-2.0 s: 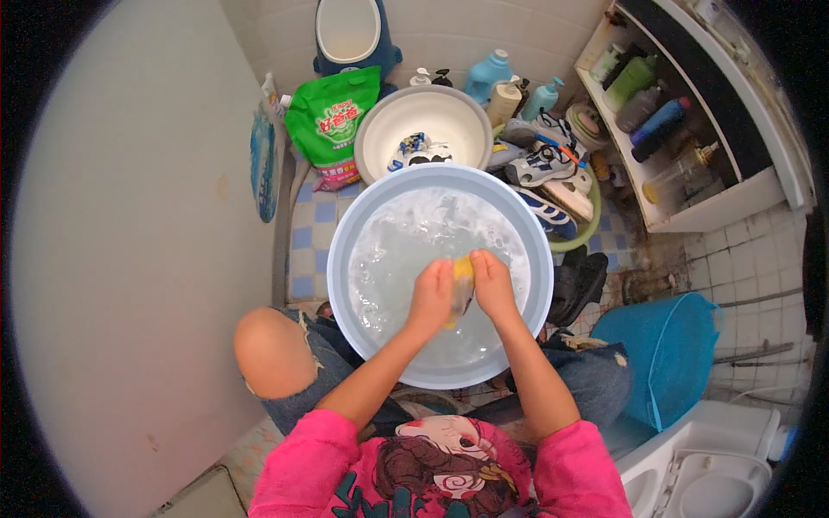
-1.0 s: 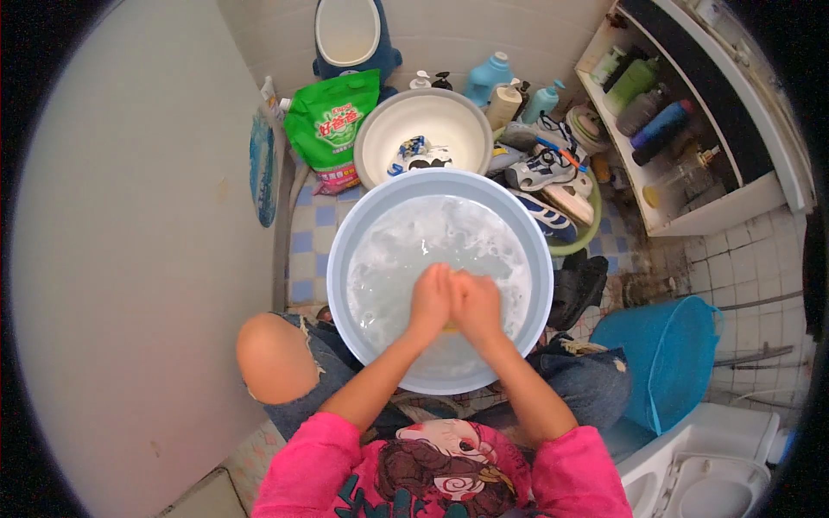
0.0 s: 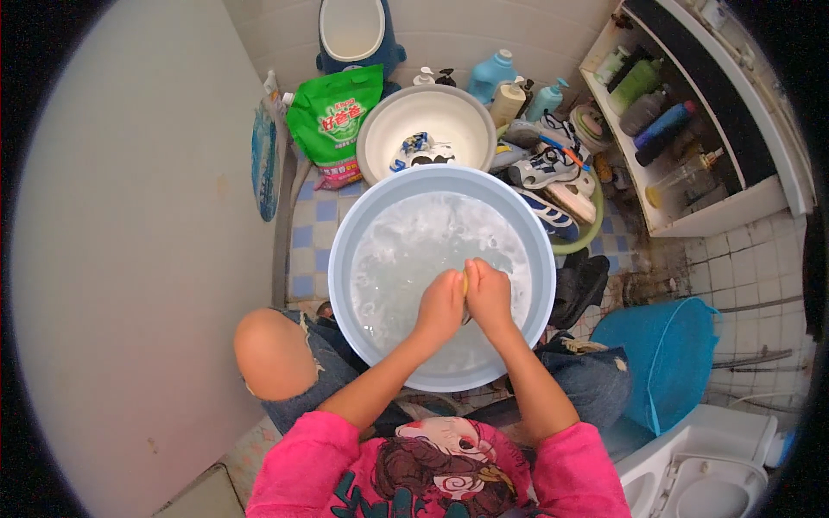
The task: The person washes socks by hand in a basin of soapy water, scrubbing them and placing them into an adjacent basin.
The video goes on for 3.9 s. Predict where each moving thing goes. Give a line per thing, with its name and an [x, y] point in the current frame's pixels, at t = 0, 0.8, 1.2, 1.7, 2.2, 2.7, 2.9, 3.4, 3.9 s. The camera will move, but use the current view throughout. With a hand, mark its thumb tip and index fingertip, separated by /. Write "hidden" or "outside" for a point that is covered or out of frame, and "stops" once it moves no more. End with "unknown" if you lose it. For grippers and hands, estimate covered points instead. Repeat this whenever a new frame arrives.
white and yellow patterned sock: [465, 294] [461, 292] [459, 292] [457, 294] [460, 293] [439, 302] [443, 313] [444, 313] [454, 283]
left hand: [455, 273]/[453, 286] [444, 265]/[444, 275] [447, 268]/[447, 278] [444, 270]/[443, 279] [444, 267]/[446, 277] [434, 272]/[432, 279] [442, 287]/[435, 289] [440, 266]/[443, 275] [441, 262]/[445, 268]
right hand: [460, 269]/[459, 281] [465, 258]/[465, 273] [456, 264]/[460, 281] [453, 272]/[456, 285] [467, 263]/[466, 275] [446, 281]/[451, 290] [452, 290]/[459, 296] [452, 273]/[453, 275] [468, 266]/[468, 270]

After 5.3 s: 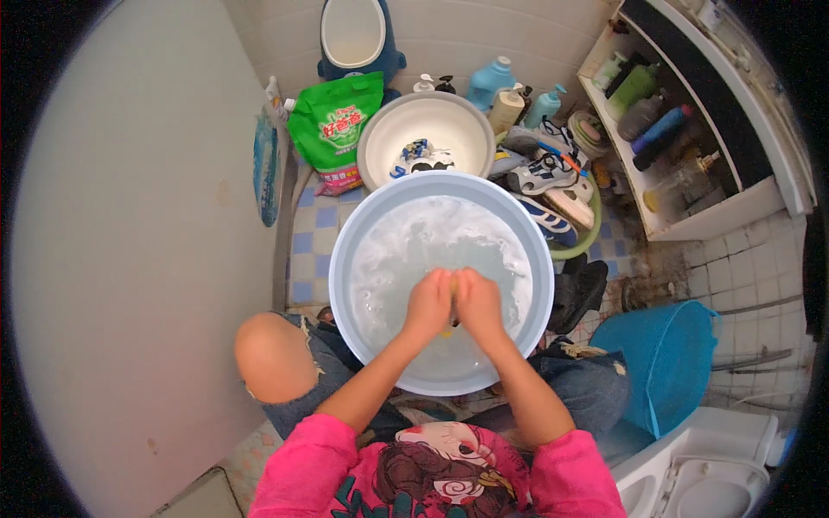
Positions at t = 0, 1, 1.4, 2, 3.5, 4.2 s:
white and yellow patterned sock: [453, 306] [434, 320] [453, 307] [447, 325] [445, 308] [459, 297]

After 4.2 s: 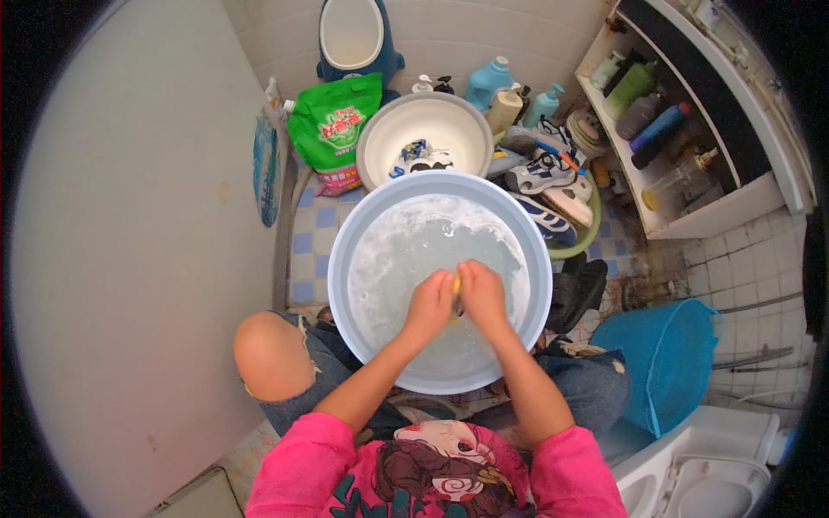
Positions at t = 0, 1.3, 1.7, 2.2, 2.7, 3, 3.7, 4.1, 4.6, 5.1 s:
white and yellow patterned sock: [457, 295] [442, 283] [430, 287] [455, 277] [436, 281] [436, 281] [462, 291] [447, 294] [443, 300] [457, 299]
left hand: [443, 274]/[443, 283] [435, 262]/[444, 272] [424, 262]/[434, 274] [441, 267]/[446, 262] [432, 268]/[438, 280] [434, 271]/[437, 287] [447, 271]/[453, 283] [441, 271]/[443, 285] [434, 269]/[437, 285] [447, 278]/[446, 292]
right hand: [457, 269]/[458, 278] [466, 277]/[463, 268] [448, 278]/[449, 279] [466, 274]/[461, 268] [438, 282]/[444, 295] [440, 282]/[447, 297] [469, 265]/[469, 279] [446, 275]/[455, 289] [443, 280]/[451, 298] [454, 276]/[459, 293]

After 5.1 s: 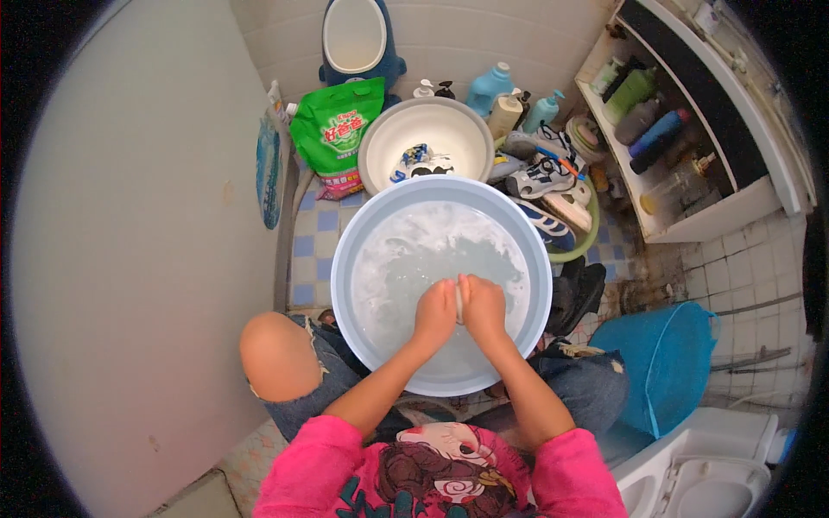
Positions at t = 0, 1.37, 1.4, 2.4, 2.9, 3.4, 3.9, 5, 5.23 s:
white and yellow patterned sock: [459, 302] [436, 284] [436, 285] [454, 300] [447, 288] [459, 300] [446, 304] [436, 281] [463, 287]
left hand: [448, 281]/[448, 295] [440, 276]/[446, 289] [440, 277]/[446, 289] [445, 277]/[444, 296] [435, 263]/[441, 279] [442, 274]/[446, 289] [439, 274]/[441, 294] [436, 265]/[438, 291] [439, 263]/[447, 284]
right hand: [456, 279]/[460, 297] [429, 294]/[437, 299] [434, 290]/[443, 294] [449, 282]/[455, 293] [459, 266]/[461, 286] [452, 275]/[459, 288] [443, 285]/[451, 297] [440, 283]/[447, 293] [474, 259]/[470, 270]

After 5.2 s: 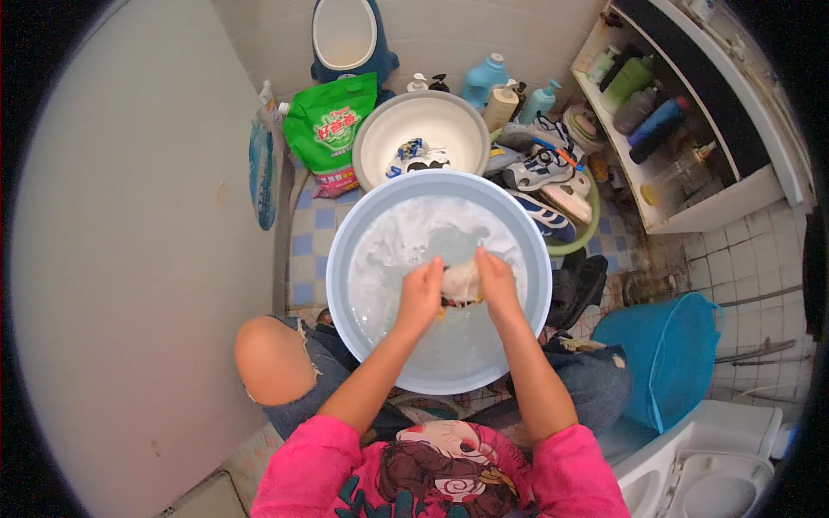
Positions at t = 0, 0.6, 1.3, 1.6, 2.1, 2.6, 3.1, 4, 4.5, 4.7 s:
white and yellow patterned sock: [461, 282] [431, 278] [434, 281] [435, 280] [459, 276] [443, 293] [452, 292] [459, 299] [444, 292] [444, 277]
left hand: [436, 259]/[445, 280] [431, 268]/[439, 285] [433, 274]/[446, 290] [435, 274]/[443, 287] [438, 269]/[444, 260] [437, 268]/[446, 288] [441, 272]/[448, 299] [440, 274]/[444, 294] [445, 294]/[439, 282] [430, 268]/[437, 273]
right hand: [472, 254]/[468, 265] [434, 285]/[443, 297] [430, 286]/[441, 296] [436, 281]/[447, 292] [478, 270]/[477, 269] [441, 285]/[456, 294] [449, 279]/[454, 284] [455, 275]/[465, 284] [457, 298]/[457, 276] [451, 284]/[449, 277]

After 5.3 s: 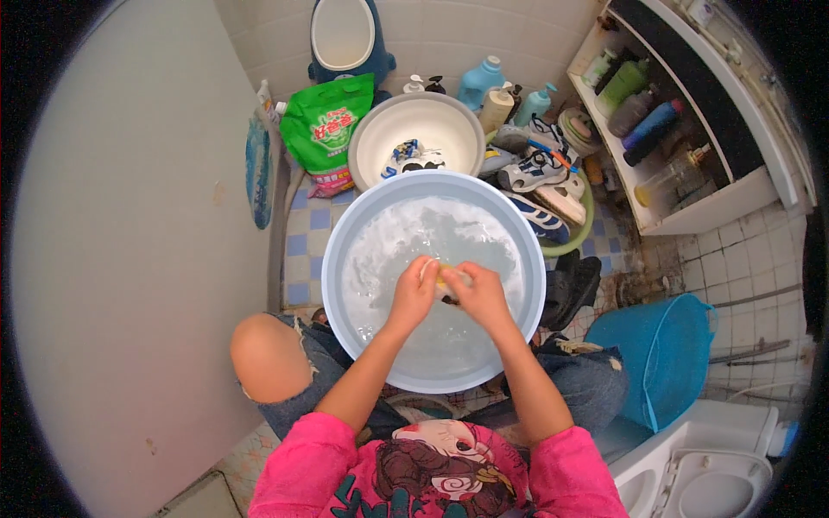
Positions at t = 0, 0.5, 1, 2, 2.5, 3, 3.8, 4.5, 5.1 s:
white and yellow patterned sock: [444, 284] [448, 290] [433, 277] [456, 288] [450, 297] [426, 282] [450, 280] [436, 280] [444, 316]
left hand: [433, 262]/[439, 269] [435, 271]/[438, 283] [433, 268]/[433, 286] [443, 272]/[446, 287] [438, 273]/[444, 286] [422, 264]/[432, 275] [434, 259]/[436, 257] [437, 269]/[436, 286] [440, 269]/[440, 285]
right hand: [454, 268]/[453, 277] [444, 275]/[451, 290] [437, 278]/[443, 292] [458, 265]/[458, 280] [446, 275]/[452, 288] [434, 287]/[444, 293] [461, 272]/[457, 271] [448, 277]/[448, 287] [451, 278]/[452, 293]

